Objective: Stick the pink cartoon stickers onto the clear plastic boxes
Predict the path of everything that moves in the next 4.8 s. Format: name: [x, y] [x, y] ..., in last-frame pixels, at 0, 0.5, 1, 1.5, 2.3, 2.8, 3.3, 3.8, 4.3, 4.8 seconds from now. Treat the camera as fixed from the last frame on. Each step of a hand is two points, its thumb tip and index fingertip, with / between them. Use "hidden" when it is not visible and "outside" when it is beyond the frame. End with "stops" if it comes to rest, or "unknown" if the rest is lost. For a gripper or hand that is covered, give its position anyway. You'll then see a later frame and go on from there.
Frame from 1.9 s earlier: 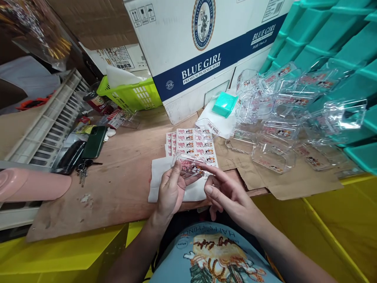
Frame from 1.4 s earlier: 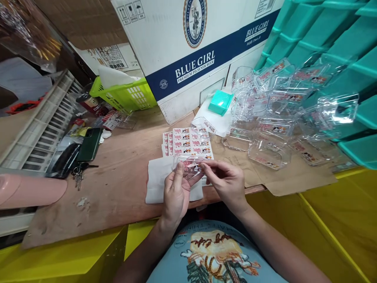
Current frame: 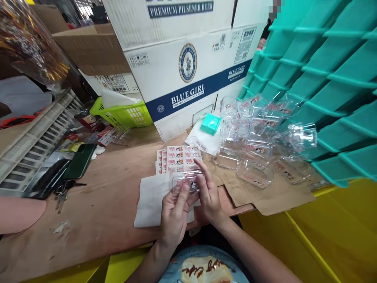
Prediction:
clear plastic box: hidden [109, 137] [118, 150] [130, 166] [141, 159] stops
white backing paper: [154, 200] [154, 200] [154, 200] [154, 200] [181, 217] [176, 203] [175, 210] [181, 222] stops
pink cartoon sticker: hidden hidden hidden hidden hidden hidden [185, 169] [192, 173] [200, 168] hidden
left hand: [189, 187]/[194, 179] [115, 139]/[112, 127] [152, 181]/[162, 169] [150, 174]/[161, 158] [181, 180]/[183, 181] [176, 173]/[176, 168] [188, 180]/[193, 171] [202, 196]/[199, 167] [207, 182]/[213, 163] [190, 166]/[196, 157]
right hand: [201, 170]/[197, 155] [199, 145]/[202, 134] [177, 165]/[176, 153] [183, 159]/[178, 146] [186, 181]/[180, 179] [208, 160]/[206, 161] [201, 176]/[197, 172] [202, 179]/[199, 180] [208, 172]/[203, 171] [224, 168]/[227, 155]

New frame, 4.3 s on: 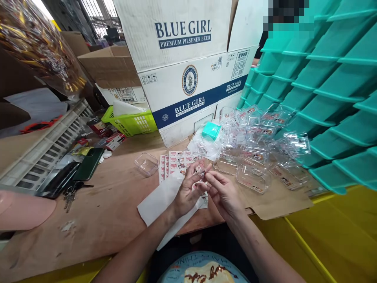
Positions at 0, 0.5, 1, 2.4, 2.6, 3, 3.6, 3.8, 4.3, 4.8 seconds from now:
pink cartoon sticker: [200, 172] hidden hidden [190, 183] [190, 184] [191, 184] stops
left hand: [206, 184]/[211, 167] [191, 171]/[196, 163] [192, 175]/[183, 165] [191, 187]/[188, 177] stops
right hand: [207, 175]/[203, 175] [221, 173]/[225, 161] [196, 170]/[199, 141] [208, 201]/[200, 188] [208, 202]/[200, 190] [208, 202]/[199, 188] [207, 200]/[198, 186] [207, 200]/[198, 186] [204, 198]/[198, 188] [204, 197]/[198, 188]

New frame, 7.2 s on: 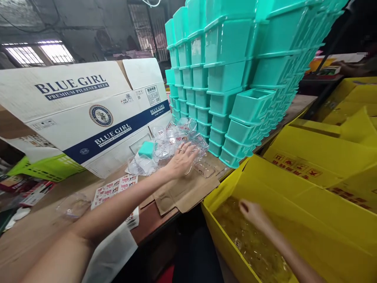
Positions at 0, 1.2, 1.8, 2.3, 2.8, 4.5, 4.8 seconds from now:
left hand: [188, 159]/[200, 152] [169, 181]/[174, 162] [172, 178]/[173, 165] [275, 249]/[265, 232] [196, 181]/[203, 175] [249, 207]/[250, 206] [179, 163]/[178, 155]
right hand: [238, 200]/[238, 199] [226, 191]/[226, 196] [212, 177]/[213, 178] [257, 239]/[252, 239] [225, 210]/[228, 213] unknown

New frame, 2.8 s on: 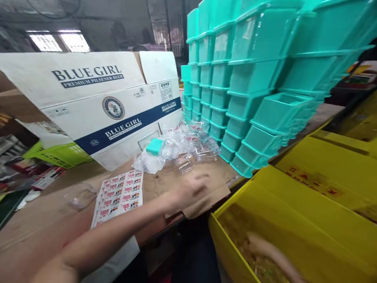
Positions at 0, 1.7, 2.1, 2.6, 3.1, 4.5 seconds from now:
left hand: [207, 188]/[214, 182] [263, 223]/[263, 220] [188, 164]/[188, 156] unknown

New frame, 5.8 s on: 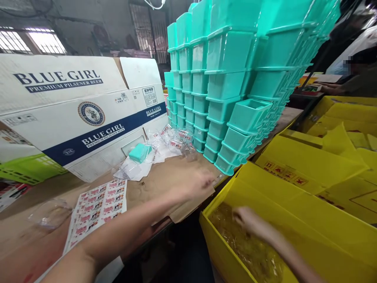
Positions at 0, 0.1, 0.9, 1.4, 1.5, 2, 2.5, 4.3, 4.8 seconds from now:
right hand: [228, 214]/[231, 221] [220, 188]/[219, 191] [251, 203]/[251, 201] [238, 243]/[240, 240] [236, 224]/[238, 227] [190, 162]/[186, 156] [195, 172]/[198, 159] [196, 159]/[191, 158] [216, 183]/[211, 180]

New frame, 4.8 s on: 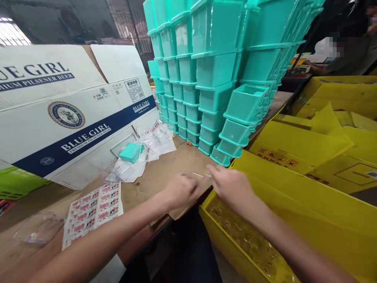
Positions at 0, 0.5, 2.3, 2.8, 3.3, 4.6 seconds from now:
left hand: [198, 186]/[194, 190] [235, 213]/[241, 211] [144, 129]/[146, 122] [178, 142]/[182, 140] [213, 199]/[219, 195] [208, 188]/[216, 185]
right hand: [214, 177]/[209, 174] [227, 225]/[235, 229] [175, 131]/[171, 127] unknown

